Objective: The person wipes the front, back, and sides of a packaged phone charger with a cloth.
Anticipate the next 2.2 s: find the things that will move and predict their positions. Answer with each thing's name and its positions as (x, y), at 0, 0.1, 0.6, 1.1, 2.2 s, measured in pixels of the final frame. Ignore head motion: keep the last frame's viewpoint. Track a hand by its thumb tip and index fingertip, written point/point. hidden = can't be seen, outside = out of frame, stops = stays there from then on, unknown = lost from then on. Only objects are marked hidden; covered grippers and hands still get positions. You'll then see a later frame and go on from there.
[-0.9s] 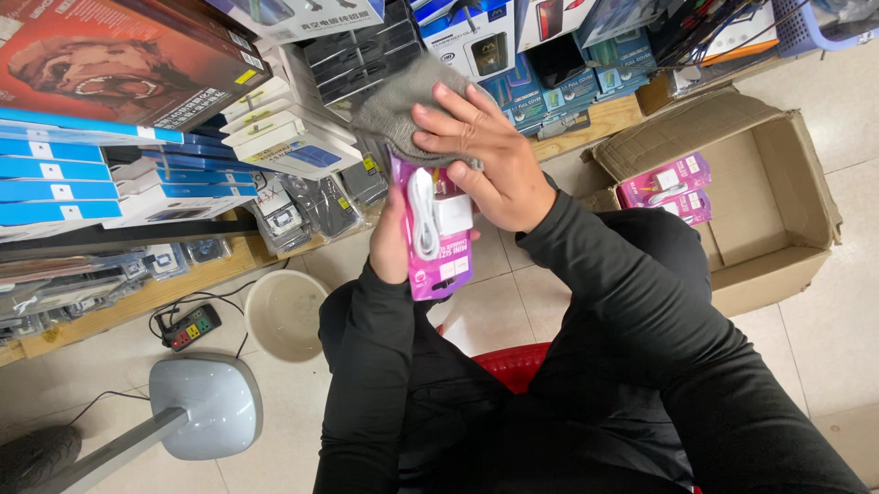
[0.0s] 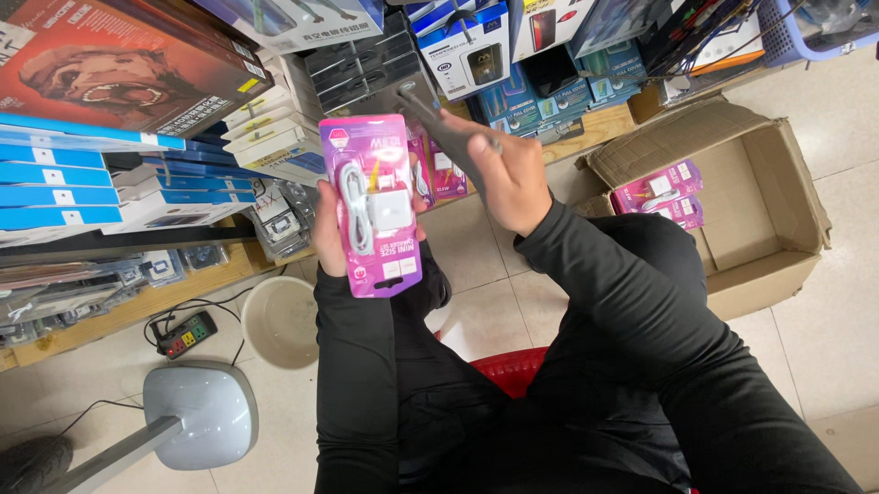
pink packaged phone charger: (372, 204) (385, 201) (415, 203) (428, 211) (331, 178)
gray cloth: (446, 134) (468, 137) (436, 159) (448, 149) (383, 228)
left hand: (307, 174)/(395, 153) (341, 178)/(404, 152) (377, 187)/(389, 135) (402, 185)/(423, 136) (294, 171)/(335, 142)
right hand: (480, 134)/(441, 126) (480, 126)/(431, 120) (459, 145)/(421, 155) (469, 118)/(441, 148) (386, 290)/(378, 264)

